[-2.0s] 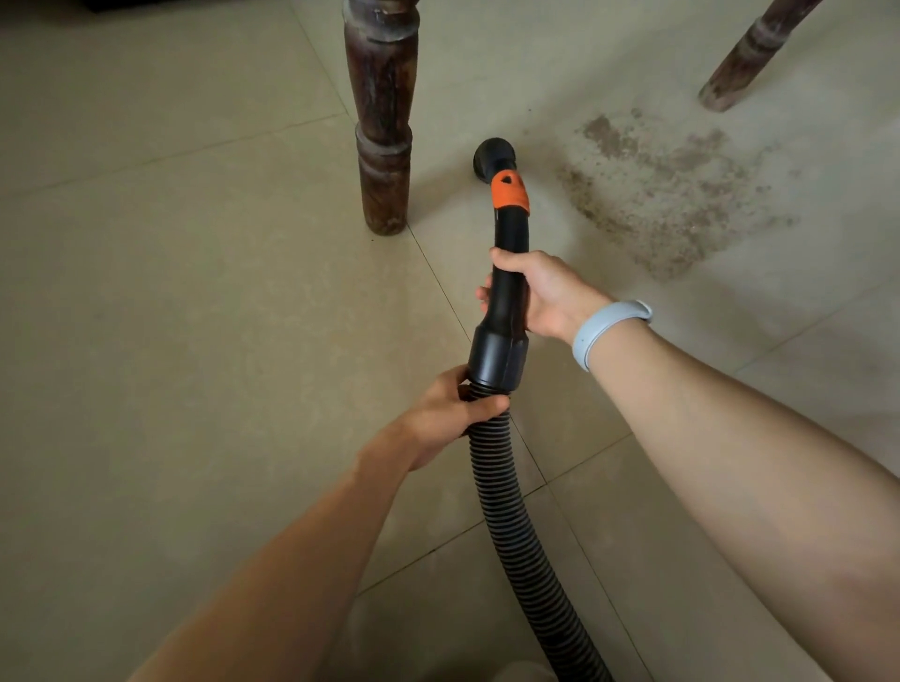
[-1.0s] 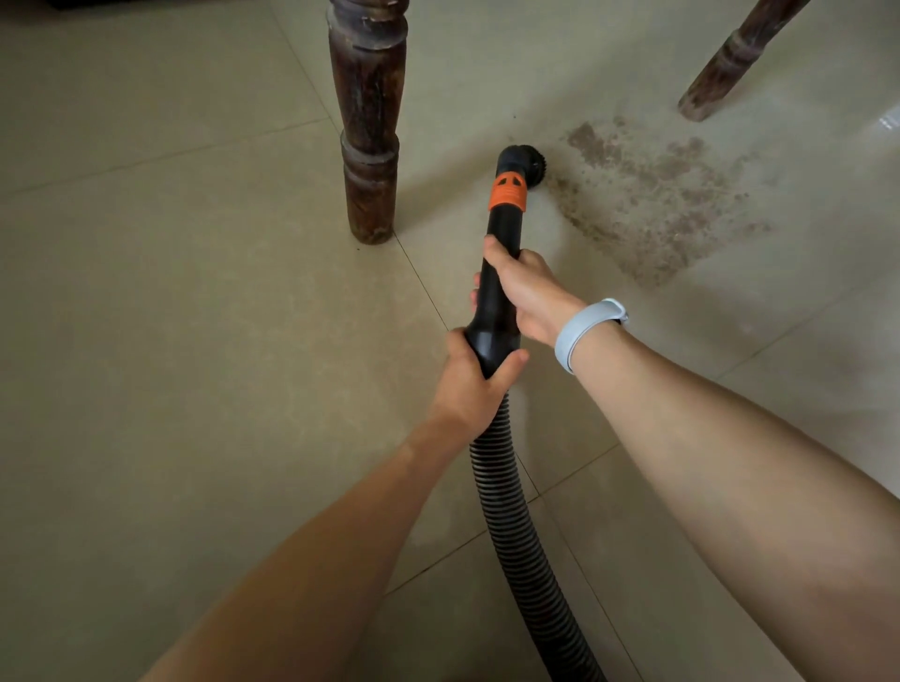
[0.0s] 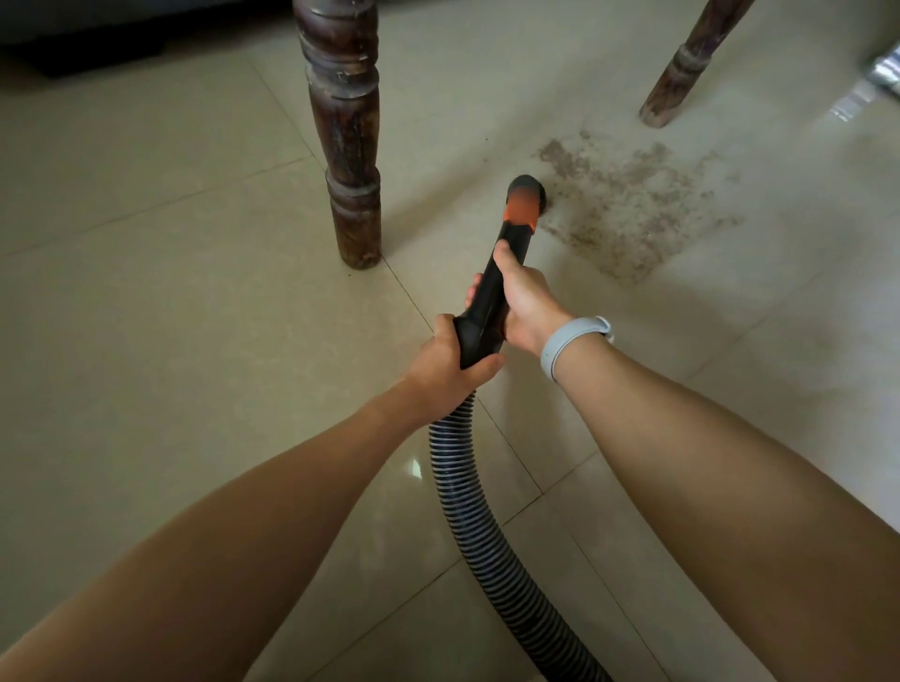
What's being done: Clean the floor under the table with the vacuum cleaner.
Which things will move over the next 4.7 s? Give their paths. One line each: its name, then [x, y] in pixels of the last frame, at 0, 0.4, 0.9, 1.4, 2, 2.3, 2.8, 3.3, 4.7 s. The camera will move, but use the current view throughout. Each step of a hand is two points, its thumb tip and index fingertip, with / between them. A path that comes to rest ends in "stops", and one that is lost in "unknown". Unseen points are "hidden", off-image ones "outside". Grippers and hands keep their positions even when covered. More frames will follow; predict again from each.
black vacuum hose with orange-collared handle and brush nozzle: [492, 293] [513, 314] [531, 339] [559, 355] [589, 379] [598, 373] [569, 330] [502, 270] [542, 265]
left hand: [501, 351]/[466, 332] [522, 377]/[484, 355] [540, 408]/[500, 381] [565, 428]/[528, 399] [593, 451]/[556, 418] [598, 446]/[564, 414] [585, 402]/[541, 371] [522, 327]/[485, 315] [549, 327]/[519, 305]
right hand: [493, 243]/[482, 274] [515, 266]/[504, 296] [533, 288]/[523, 321] [565, 305]/[551, 338] [602, 329]/[584, 358] [610, 327]/[594, 354] [575, 284]/[560, 315] [501, 221]/[494, 256] [549, 223]/[536, 256]

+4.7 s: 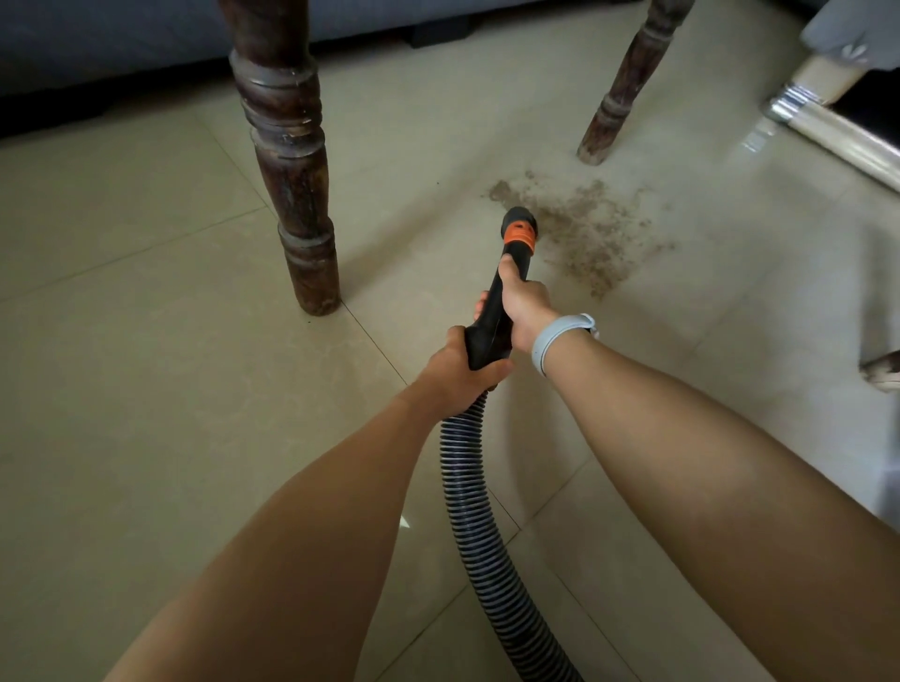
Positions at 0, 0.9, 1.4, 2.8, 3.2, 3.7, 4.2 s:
black vacuum hose with orange-collared handle and brush nozzle: [498, 301] [553, 355] [597, 376] [649, 356] [630, 349] [609, 313] [557, 271]
left hand: [510, 361]/[479, 341] [557, 423]/[525, 394] [588, 451]/[551, 412] [591, 425]/[566, 411] [575, 421]/[554, 410] [563, 375]/[543, 377] [517, 331]/[497, 337]
right hand: [501, 260]/[491, 293] [556, 312]/[545, 341] [599, 343]/[583, 370] [639, 350]/[634, 368] [616, 346]/[609, 367] [597, 304]/[590, 325] [546, 265]/[541, 287]

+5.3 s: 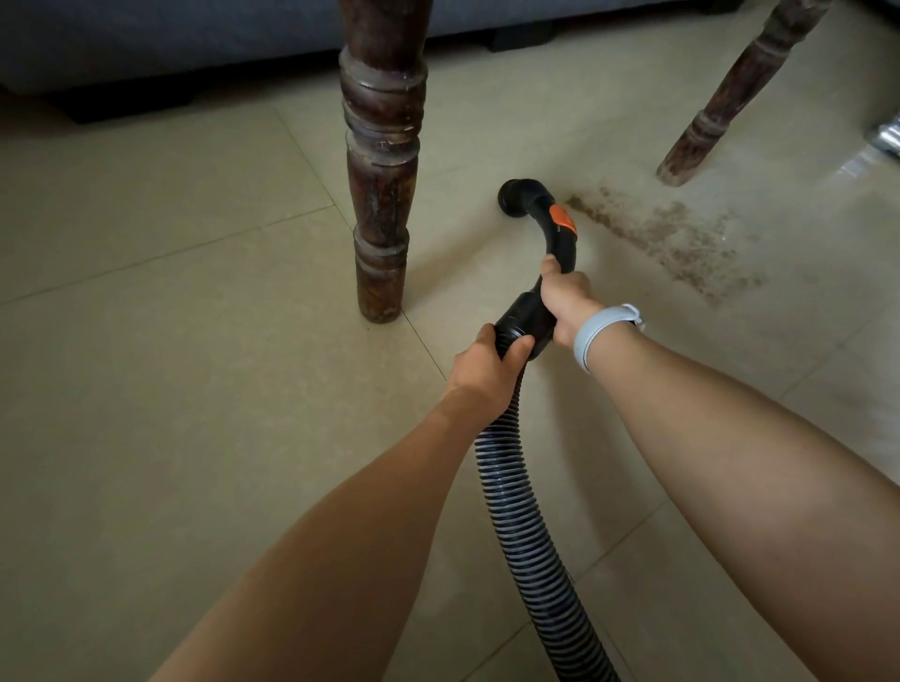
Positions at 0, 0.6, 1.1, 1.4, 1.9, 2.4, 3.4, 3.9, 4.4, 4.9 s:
black vacuum hose with orange-collared handle and brush nozzle: [560, 262] [537, 323] [563, 379] [667, 385] [718, 388] [715, 508] hidden hidden hidden hidden
left hand: [524, 332]/[504, 345] [525, 419]/[499, 423] [569, 501]/[537, 484] [633, 487]/[593, 475] [646, 473]/[612, 468] [481, 550]/[444, 515] unknown
right hand: [547, 256]/[542, 281] [524, 310]/[525, 334] [548, 371]/[553, 393] [650, 376]/[654, 398] [694, 377]/[702, 396] [684, 518]/[713, 533] unknown

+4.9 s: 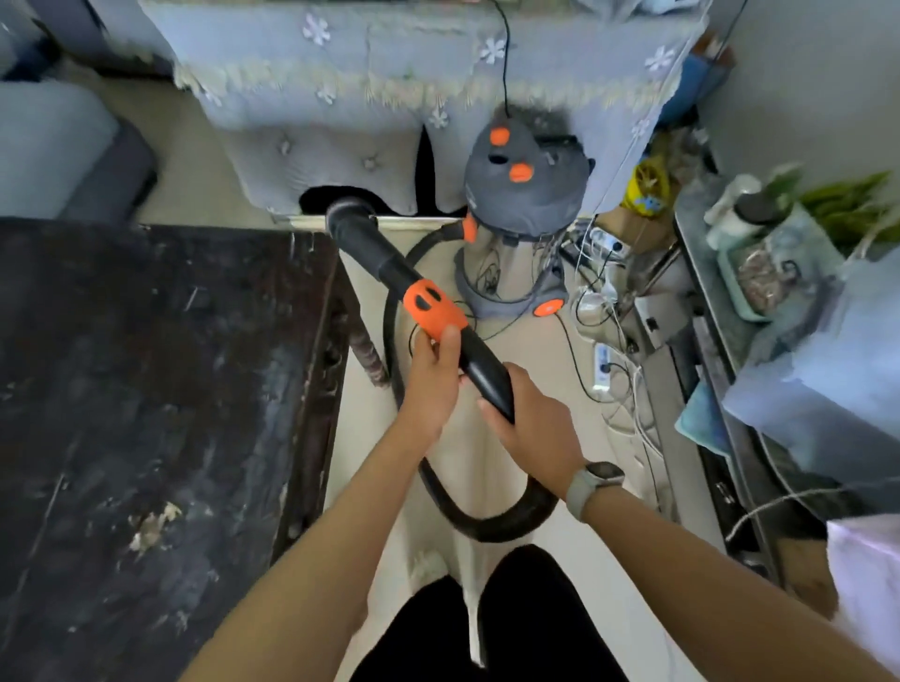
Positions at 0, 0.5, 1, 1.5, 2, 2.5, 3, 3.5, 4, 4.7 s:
black vacuum hose with orange-collared handle and brush nozzle: [485, 370] [476, 119] [420, 54] [422, 70] [434, 86] [381, 115] [354, 136] [316, 129] [252, 140] [194, 218]
left hand: [452, 322]/[461, 324] [442, 89]/[450, 97] [384, 33]/[394, 46] [393, 47]/[401, 61] [419, 72]/[427, 84] [374, 96]/[384, 100] [364, 118]/[369, 124] [334, 115]/[336, 120] [277, 124]/[279, 135] [191, 180]/[188, 185]
right hand: [477, 393]/[492, 359] [479, 129]/[489, 112] [430, 66]/[435, 53] [422, 74]/[428, 64] [428, 83]/[442, 89] [374, 111]/[392, 125] [344, 130]/[357, 155] [308, 126]/[318, 145] [252, 126]/[249, 134] [201, 211]/[202, 217]

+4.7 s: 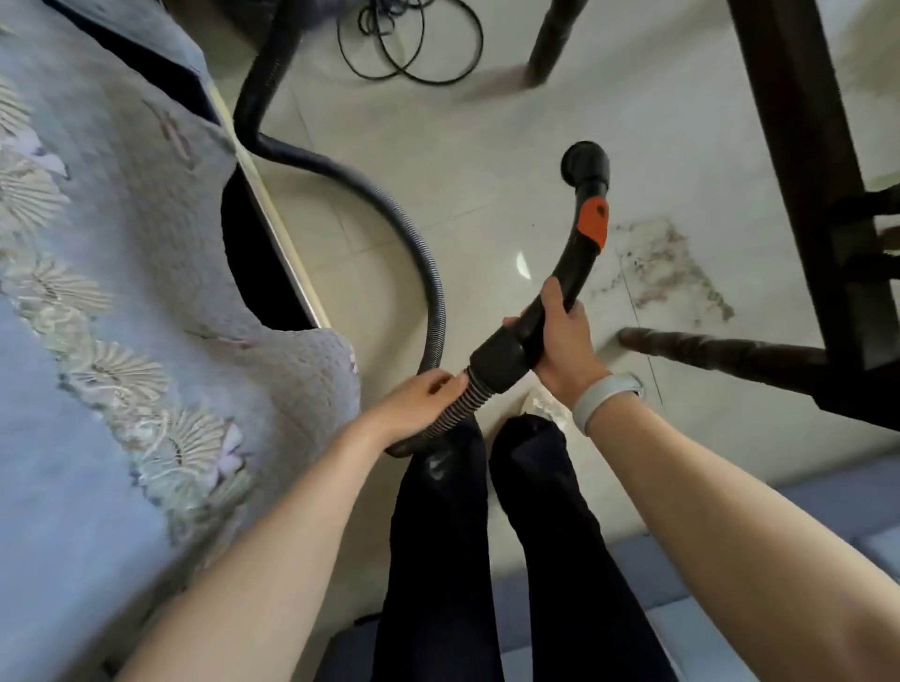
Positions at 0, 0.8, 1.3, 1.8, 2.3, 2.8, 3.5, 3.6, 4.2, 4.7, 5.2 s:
black vacuum hose with orange-collared handle and brush nozzle: [562, 285] [525, 215] [495, 214] [491, 238] [508, 255] [499, 224] [494, 188] [504, 188] [546, 243] [564, 291] [571, 313]
left hand: [467, 373]/[465, 393] [458, 298]/[459, 270] [456, 282]/[446, 253] [439, 295]/[422, 255] [438, 297]/[423, 262] [450, 298]/[431, 256] [453, 296]/[438, 244] [453, 296]/[437, 243] [471, 274]/[451, 256] [501, 314]/[499, 280] [495, 314]/[496, 277]
right hand: [542, 281]/[537, 294] [520, 225]/[534, 220] [484, 218]/[494, 222] [482, 247]/[493, 248] [497, 262]/[510, 264] [488, 228]/[505, 227] [484, 192]/[498, 198] [494, 192]/[509, 199] [533, 245]/[548, 251] [554, 293]/[571, 299] [561, 313]/[571, 321]

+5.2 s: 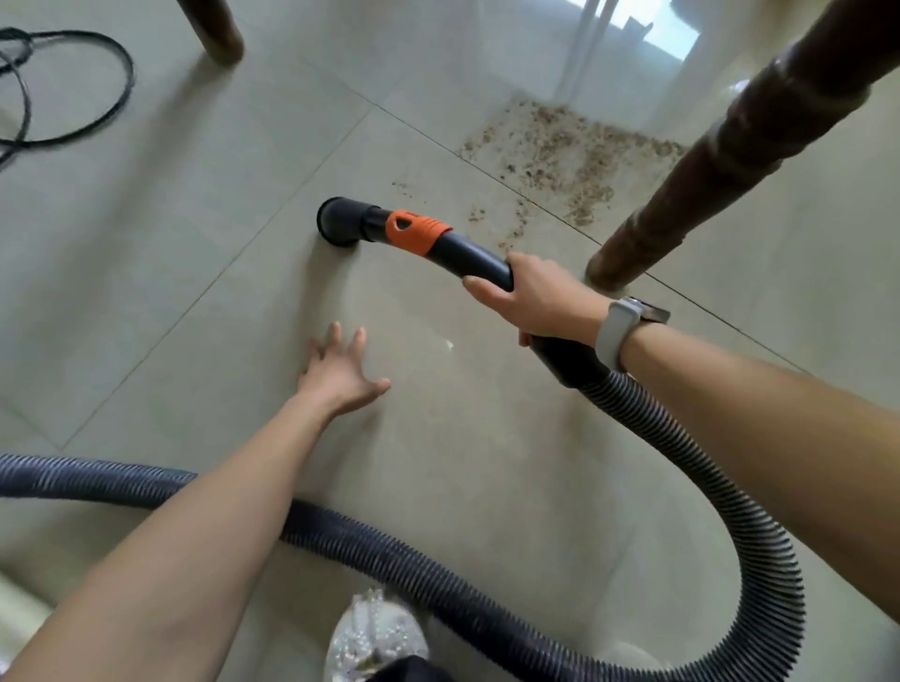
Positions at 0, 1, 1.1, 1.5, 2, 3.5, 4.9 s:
black vacuum hose with orange-collared handle and brush nozzle: [484, 269] [504, 297] [512, 278] [532, 246] [509, 291] [402, 340] [525, 381]
left hand: [387, 378]/[353, 325] [401, 415]/[379, 346] [401, 415]/[378, 346] [401, 414]/[380, 347] [401, 413]/[380, 345] [271, 565]/[262, 521] [410, 395]/[409, 355]
right hand: [465, 277]/[496, 288] [487, 305]/[516, 285] [499, 284]/[530, 268] [512, 250]/[540, 243] [489, 297]/[510, 292] [367, 360]/[399, 341] [471, 400]/[483, 346]

